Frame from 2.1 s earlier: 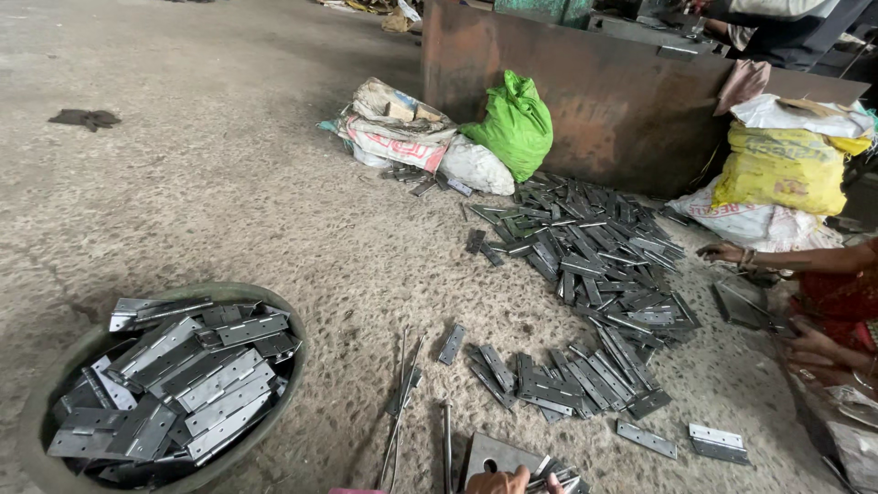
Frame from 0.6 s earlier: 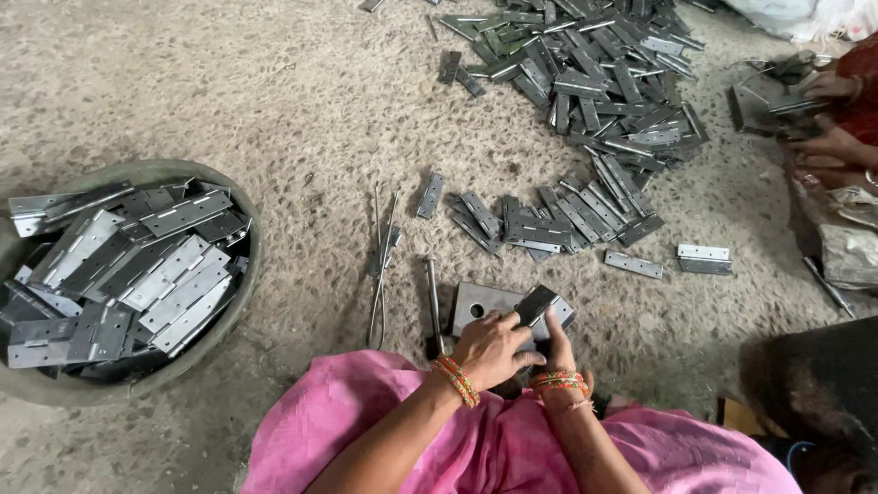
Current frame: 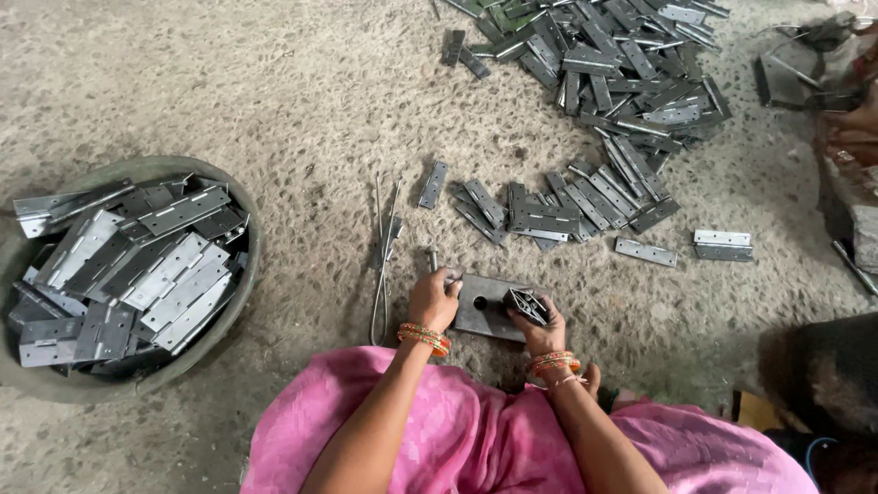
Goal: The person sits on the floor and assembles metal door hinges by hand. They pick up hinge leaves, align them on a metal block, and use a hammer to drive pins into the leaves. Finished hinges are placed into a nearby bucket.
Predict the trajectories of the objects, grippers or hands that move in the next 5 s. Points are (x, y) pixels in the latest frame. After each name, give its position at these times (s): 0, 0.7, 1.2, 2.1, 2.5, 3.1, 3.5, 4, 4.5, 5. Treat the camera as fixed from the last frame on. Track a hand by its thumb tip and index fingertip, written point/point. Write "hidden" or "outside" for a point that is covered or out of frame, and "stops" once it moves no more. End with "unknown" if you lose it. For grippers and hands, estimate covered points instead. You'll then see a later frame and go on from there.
stack of metal hinges: (527, 306) (552, 306) (556, 309) (566, 313) (565, 313) (562, 316) stops
long steel bolt used as a hammer: (435, 281) (445, 290) (445, 290) (570, 314) (544, 287) (535, 303) (561, 309) (538, 282) (553, 294) (531, 301)
left hand: (462, 279)/(456, 274) (451, 316)/(446, 309) (455, 316)/(446, 308) (578, 336)/(574, 324) (540, 329)/(534, 325) (526, 335)/(517, 331) (547, 340)/(536, 334) (529, 330)/(523, 320) (539, 340)/(531, 333) (525, 336)/(512, 337)
right hand: (509, 303)/(521, 288) (531, 310)/(546, 286) (537, 313)/(551, 293) (563, 307)/(565, 288) (542, 317)/(556, 296) (541, 316)/(554, 296) (540, 316)/(552, 293) stops

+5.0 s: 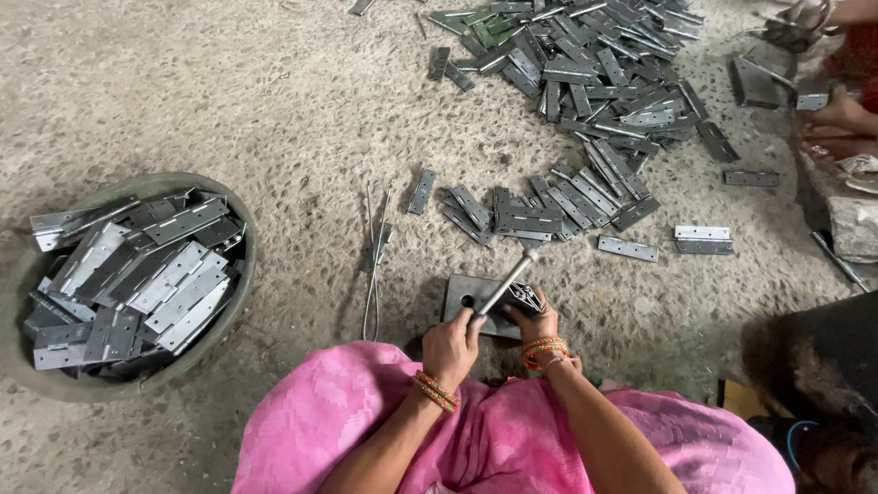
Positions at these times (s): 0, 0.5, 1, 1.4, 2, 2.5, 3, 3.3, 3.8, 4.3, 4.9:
stack of metal hinges: (521, 298) (516, 296) (523, 293) (526, 295) (553, 296) (623, 315) outside hidden hidden hidden hidden
long steel bolt used as a hammer: (499, 290) (521, 306) (495, 287) (516, 279) (414, 288) (452, 301) (446, 295) (446, 296) (445, 277) (457, 282) (457, 282)
steel door hinge: (502, 209) (502, 209) (502, 209) (502, 209) (502, 209) (502, 209) (502, 209) (502, 209) (502, 209) (502, 209) (493, 224)
left hand: (485, 316)/(474, 318) (501, 327)/(489, 330) (480, 308)/(468, 314) (495, 306)/(484, 307) (457, 290)/(452, 312) (484, 310)/(473, 314) (483, 311)/(476, 309) (478, 313)/(472, 310) (484, 294)/(480, 289) (561, 208)/(544, 192) (535, 216)/(522, 210)
right hand: (503, 301)/(515, 276) (502, 295)/(511, 280) (506, 297)/(516, 279) (506, 296)/(516, 278) (543, 300)/(559, 286) (633, 308)/(622, 315) outside (746, 278)/(737, 272) (591, 294)/(583, 288) (602, 261)/(594, 258) (588, 266)/(582, 265)

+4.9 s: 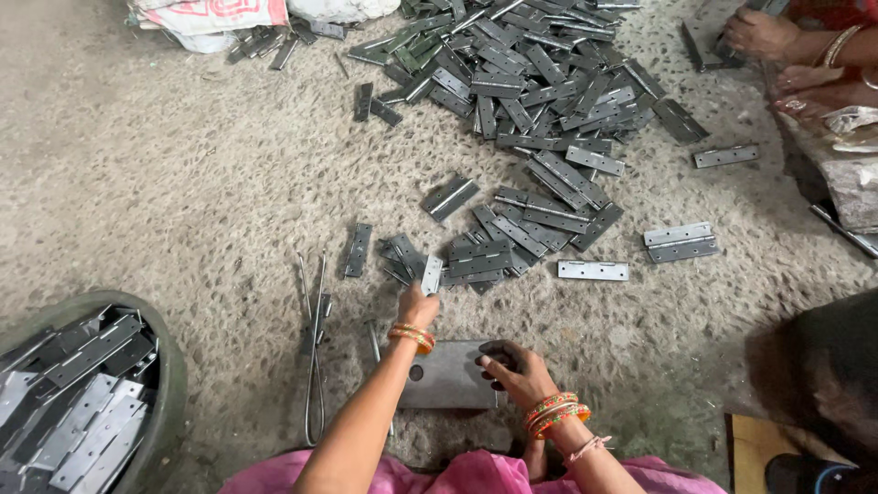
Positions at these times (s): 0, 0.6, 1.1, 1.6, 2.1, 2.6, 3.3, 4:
steel door hinge: (432, 276) (442, 352) (491, 362) (481, 365) (470, 368) stops
steel door hinge: (407, 255) (407, 255) (407, 255) (407, 255) (407, 255) (407, 255) (412, 261) (377, 282)
left hand: (437, 289)/(424, 282) (434, 378)/(423, 362) (490, 407)/(478, 386) (469, 385)/(477, 379) (455, 379)/(451, 376) (434, 327)/(419, 315) (419, 281)/(399, 259) (383, 307)/(380, 304)
right hand: (485, 360)/(484, 354) (482, 377)/(489, 365) (487, 373)/(498, 376) (488, 371)/(488, 375) (475, 380)/(481, 362) (491, 365)/(488, 353) (496, 348)/(491, 335) (499, 363)/(498, 351)

